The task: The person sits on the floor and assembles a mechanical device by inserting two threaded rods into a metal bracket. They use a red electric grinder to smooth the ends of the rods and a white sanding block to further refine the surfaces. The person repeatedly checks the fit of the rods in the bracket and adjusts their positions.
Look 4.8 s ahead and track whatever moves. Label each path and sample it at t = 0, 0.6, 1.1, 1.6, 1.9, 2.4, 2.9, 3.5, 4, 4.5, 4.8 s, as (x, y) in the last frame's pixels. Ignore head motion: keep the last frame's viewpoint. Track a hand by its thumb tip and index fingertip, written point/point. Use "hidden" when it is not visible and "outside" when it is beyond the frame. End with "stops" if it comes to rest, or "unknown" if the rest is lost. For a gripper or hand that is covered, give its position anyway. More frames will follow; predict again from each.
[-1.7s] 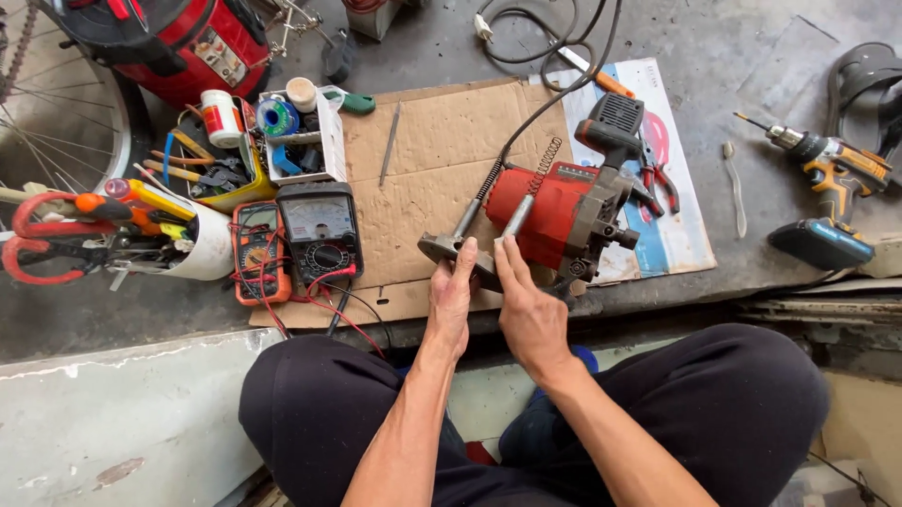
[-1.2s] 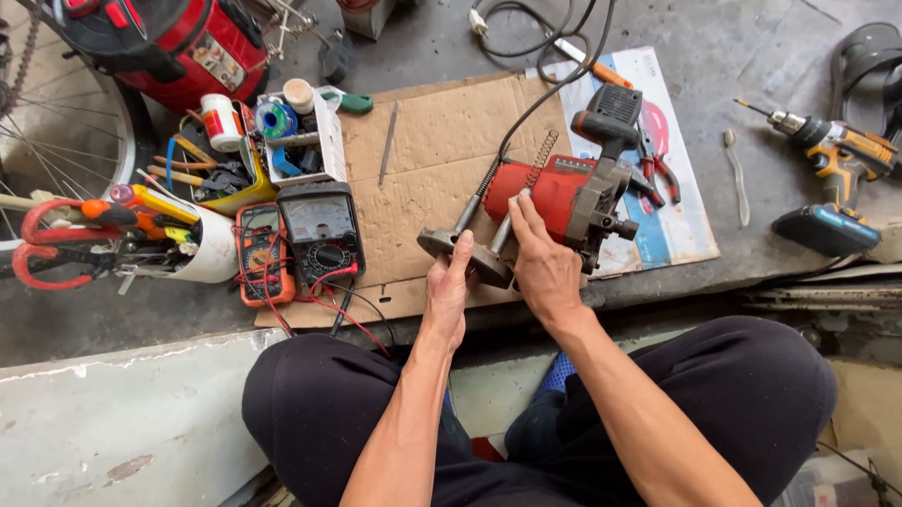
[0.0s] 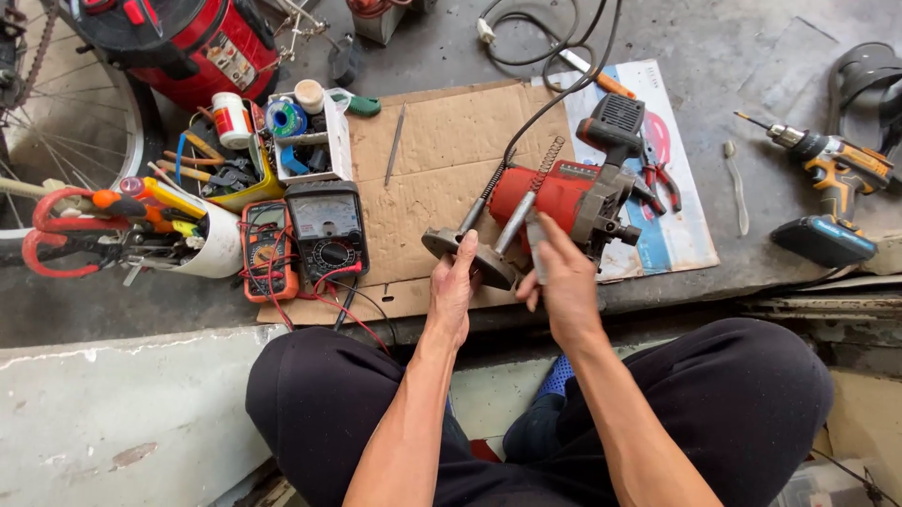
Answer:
metal router base with two spring rods: (476, 248) (475, 248) (465, 235) stops
small folded piece of sandpaper: (537, 242) (531, 221) (526, 204) (520, 216) (514, 227) (528, 203) (511, 227) (531, 200) (531, 201) (535, 202) (505, 237)
left hand: (474, 232)/(465, 242) (477, 236)/(468, 245) (507, 243)/(474, 247) (511, 241)/(473, 246) (513, 241)/(475, 245) (513, 242)/(474, 245) (506, 240)/(471, 246) (506, 242)/(473, 251) stops
right hand: (546, 245)/(547, 207) (570, 225)/(556, 193) (541, 244)/(519, 207) (546, 257)/(515, 217) (535, 272)/(513, 231) (542, 243)/(524, 203) (527, 275)/(506, 230) (541, 237)/(528, 200) (537, 238)/(516, 203) (546, 247)/(516, 213) (531, 278)/(499, 240)

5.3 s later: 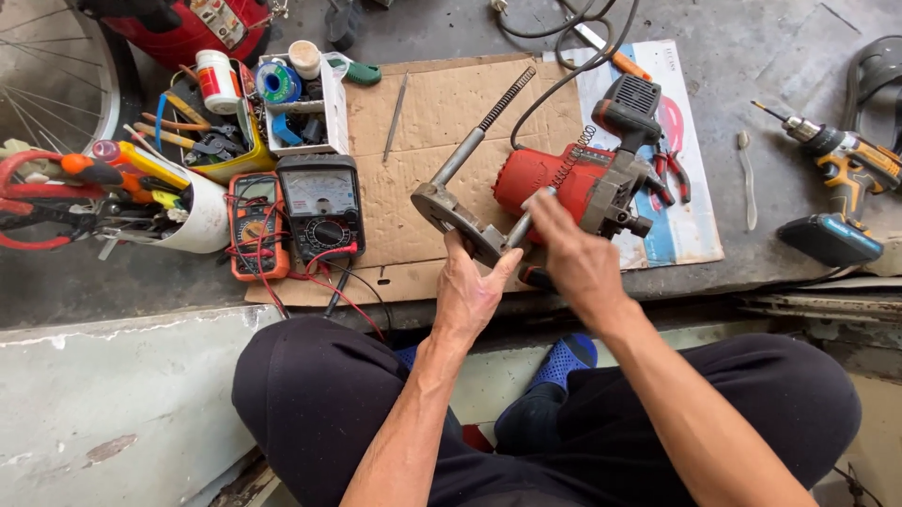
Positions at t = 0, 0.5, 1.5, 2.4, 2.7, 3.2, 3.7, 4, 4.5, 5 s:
metal router base with two spring rods: (468, 220) (465, 212) (468, 237) (494, 208) (502, 198) (522, 231) (517, 236) (515, 233) (430, 229) (391, 204)
small folded piece of sandpaper: (536, 199) (503, 223) hidden (523, 205) (541, 190) (570, 163) (563, 167) (558, 169) (577, 275) (716, 198)
left hand: (524, 252)/(476, 237) (515, 260)/(475, 231) (425, 203)/(432, 220) (522, 226)/(486, 199) (539, 238)/(494, 201) (557, 286)/(512, 234) (552, 281)/(521, 247) (549, 271)/(521, 245) (393, 218)/(408, 192) (360, 189)/(362, 192)
right hand: (563, 236)/(529, 198) (536, 259)/(500, 227) (559, 232)/(527, 201) (553, 243)/(521, 208) (535, 239)/(515, 208) (599, 198)/(574, 161) (528, 240)/(517, 198) (583, 200)/(562, 171) (583, 320)/(583, 272) (741, 205)/(733, 186)

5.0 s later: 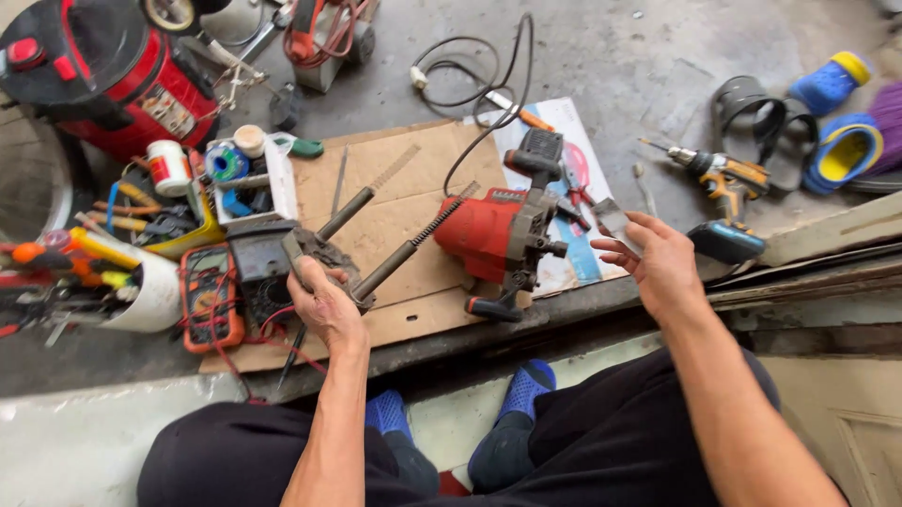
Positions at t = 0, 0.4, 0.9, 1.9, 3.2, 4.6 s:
metal router base with two spring rods: (338, 265) (348, 246) (370, 240) (370, 240) (350, 254) (371, 285)
red electric router body: (499, 237) (499, 237) (508, 219) (576, 114) (544, 143) (544, 143)
small folded piece of sandpaper: (615, 224) (634, 227) (555, 168) hidden (531, 304) (424, 270)
left hand: (307, 255)/(311, 258) (329, 240)/(307, 245) (460, 334)/(468, 336) (521, 189)/(505, 200) (349, 244)/(330, 248) (338, 250)/(344, 261)
right hand: (633, 227)/(626, 212) (642, 227)/(641, 209) (563, 168)/(555, 160) (651, 106)/(651, 116) (540, 311)/(535, 290) (441, 299)/(418, 270)

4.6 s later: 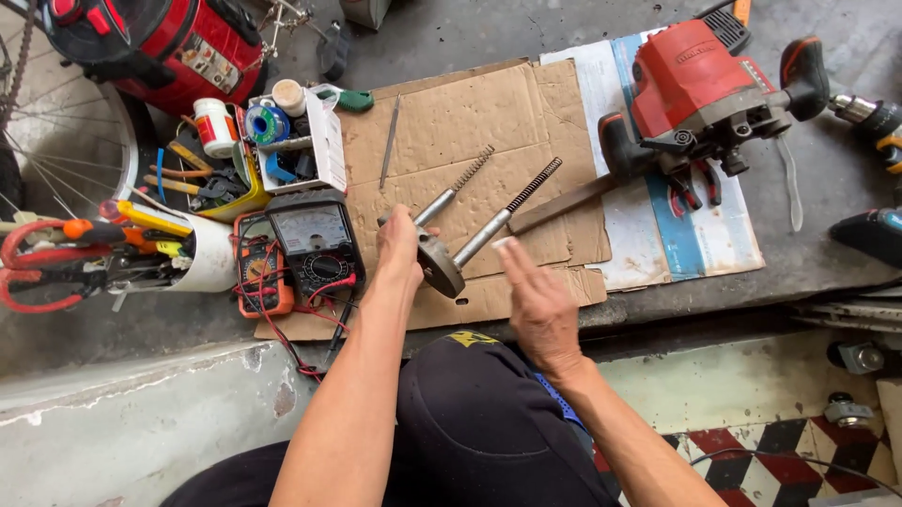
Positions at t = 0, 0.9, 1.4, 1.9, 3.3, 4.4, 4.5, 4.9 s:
metal router base with two spring rods: (443, 246) (441, 250) (444, 251) (456, 230) (450, 218) (439, 221) (439, 218) (452, 232)
small folded piece of sandpaper: (502, 244) (454, 255) (516, 217) (499, 250) (503, 226) (517, 245) (532, 264) (593, 261)
left hand: (409, 209)/(415, 218) (400, 212)/(403, 220) (410, 208)/(419, 220) (447, 209)/(400, 211) (448, 191)/(411, 205) (433, 203)/(403, 183) (434, 205)/(410, 176) (451, 220)/(445, 190)
right hand: (519, 277)/(495, 246) (476, 290)/(448, 262) (531, 256)/(512, 220) (514, 285)/(490, 253) (521, 261)/(502, 226) (547, 280)/(518, 248) (556, 299)/(530, 268) (612, 277)/(593, 247)

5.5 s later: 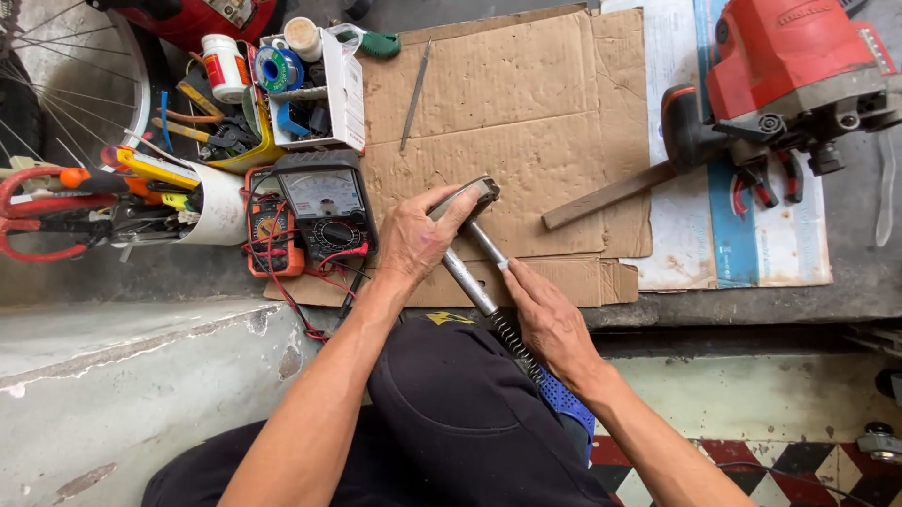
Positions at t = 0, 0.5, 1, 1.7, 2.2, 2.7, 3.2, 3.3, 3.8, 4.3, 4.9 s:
metal router base with two spring rods: (469, 225) (463, 227) (466, 228) (466, 228) (476, 237) (522, 214) (526, 208) stops
small folded piece of sandpaper: (505, 265) (486, 249) (485, 249) (482, 242) (489, 243) (496, 244) (496, 246) (496, 246) hidden hidden hidden
left hand: (482, 197)/(470, 191) (483, 192)/(474, 192) (481, 191)/(473, 192) (486, 191)/(476, 192) (496, 173)/(488, 195) (544, 154)/(518, 181) (545, 150)/(523, 176) (541, 149)/(520, 176) (546, 148)/(523, 175) (545, 152)/(521, 179) (549, 144)/(525, 183)
right hand: (525, 303)/(504, 270) (501, 289)/(482, 253) (505, 294)/(481, 254) (496, 284)/(479, 246) (505, 303)/(488, 266) (510, 280)/(489, 248) (496, 271)/(483, 238) (513, 288)/(496, 252) (496, 265)/(481, 230) (497, 263)/(476, 227) (493, 280)/(485, 246)

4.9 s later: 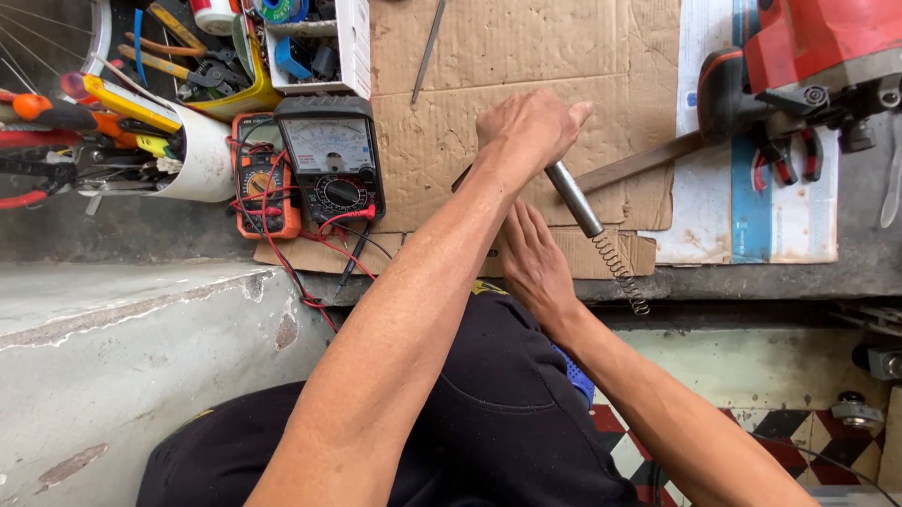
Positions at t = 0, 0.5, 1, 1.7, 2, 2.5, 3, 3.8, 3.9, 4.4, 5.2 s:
metal router base with two spring rods: (557, 175) (545, 170) (493, 188) (486, 187) (488, 193) (506, 192) (490, 213) (490, 205) (491, 195) stops
small folded piece of sandpaper: hidden (501, 187) (502, 215) (493, 189) (502, 197) (542, 214) (519, 195) (526, 172) (526, 169) (559, 208) (562, 195)
left hand: (584, 103)/(551, 146) (577, 105)/(545, 147) (500, 135)/(506, 127) (481, 151)/(492, 133) (511, 184)/(500, 160) (514, 191)/(508, 154) (547, 155)/(528, 164) (529, 166)/(517, 152) (519, 173)/(511, 146) (497, 166)/(500, 149) (500, 158)/(495, 155)
right hand: (506, 249)/(501, 211) (511, 237)/(502, 196) (518, 258)/(503, 217) (507, 234)/(492, 192) (518, 245)/(504, 199) (552, 257)/(539, 219) (532, 248)/(519, 210) (535, 230)/(518, 185) (539, 223)/(523, 179) (565, 251)/(547, 213) (600, 251)/(577, 199)

